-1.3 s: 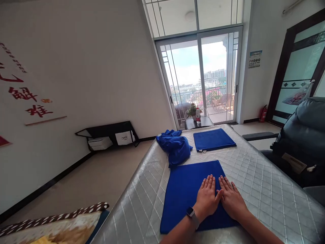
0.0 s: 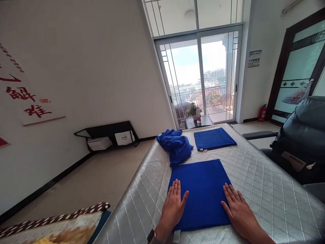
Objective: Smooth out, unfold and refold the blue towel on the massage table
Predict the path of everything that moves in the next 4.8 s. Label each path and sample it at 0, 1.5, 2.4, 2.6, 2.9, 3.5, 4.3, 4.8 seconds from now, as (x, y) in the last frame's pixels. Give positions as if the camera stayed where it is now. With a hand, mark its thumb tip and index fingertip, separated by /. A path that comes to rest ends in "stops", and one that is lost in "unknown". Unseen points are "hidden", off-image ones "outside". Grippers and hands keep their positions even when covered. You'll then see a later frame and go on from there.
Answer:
left hand: (186, 193)/(178, 182) (228, 225)/(221, 198) (185, 229)/(181, 207) (184, 229)/(179, 208) (183, 228)/(180, 209) (219, 183)/(214, 172) (184, 179)/(177, 171) (184, 179)/(177, 171)
right hand: (222, 202)/(223, 187) (225, 216)/(224, 199) (226, 214)/(225, 197) (223, 198)/(221, 184) (217, 182)/(218, 171) (218, 183)/(218, 172) (216, 177)/(217, 167) (211, 168)/(213, 160)

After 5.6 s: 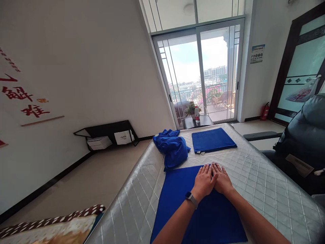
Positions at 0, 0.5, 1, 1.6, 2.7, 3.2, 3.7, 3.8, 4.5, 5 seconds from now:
left hand: (215, 176)/(211, 166) (191, 175)/(186, 167) (176, 178)/(172, 169) (176, 177)/(171, 170) (179, 178)/(173, 171) (176, 178)/(171, 171) (176, 178)/(171, 171) (176, 178)/(170, 171) (213, 184)/(209, 173) (176, 192)/(170, 181)
right hand: (211, 176)/(210, 166) (209, 174)/(211, 164) (208, 173)/(210, 164) (209, 173)/(211, 164) (209, 173)/(211, 164) (209, 173)/(211, 164) (210, 183)/(213, 172) stops

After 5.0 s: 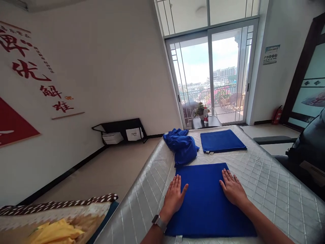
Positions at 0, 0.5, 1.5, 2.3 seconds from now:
left hand: (187, 186)/(181, 176) (186, 186)/(180, 176) (196, 202)/(190, 187) (190, 208)/(184, 190)
right hand: (221, 182)/(223, 171) (224, 194)/(224, 181) (227, 197)/(226, 184) (230, 220)/(231, 201)

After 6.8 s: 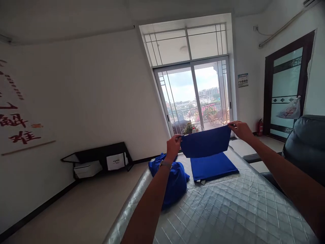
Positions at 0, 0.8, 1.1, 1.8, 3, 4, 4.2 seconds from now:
folded blue towel: (206, 143) (211, 162) (211, 161) (210, 162) stops
large blue towel: hidden hidden hidden hidden (171, 174) (156, 168) (144, 168)
left hand: (181, 138)/(183, 137) (196, 177)/(198, 175) (197, 179)/(198, 179) (195, 178)/(197, 179) (185, 180)/(180, 175) (144, 165)/(144, 165) (134, 171)/(134, 172)
right hand: (229, 126)/(228, 125) (234, 167)/(231, 166) (234, 168)/(232, 168) (233, 169)/(233, 170) (226, 172)/(224, 166) stops

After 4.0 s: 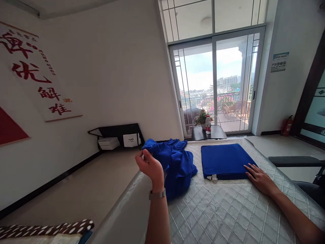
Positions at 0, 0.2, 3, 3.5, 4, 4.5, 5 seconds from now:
large blue towel: (161, 156) (143, 155) (274, 194) hidden outside outside outside
left hand: (146, 150)/(147, 151) (127, 158)/(129, 159) (161, 167)/(166, 166) unknown

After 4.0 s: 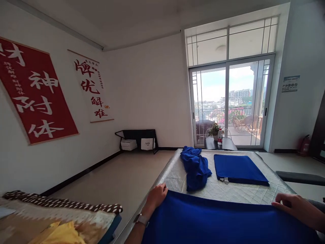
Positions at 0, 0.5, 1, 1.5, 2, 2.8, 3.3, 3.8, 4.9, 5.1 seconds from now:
large blue towel: (218, 222) (218, 219) (215, 225) (218, 230) stops
left hand: (165, 187)/(166, 191) (169, 190)/(172, 190) (168, 190)/(172, 186) (177, 198)/(178, 191) (177, 198)/(178, 190) (176, 198)/(178, 189) (177, 199)/(179, 190) (170, 194)/(171, 187) (172, 196)/(174, 188) (173, 197)/(174, 188)

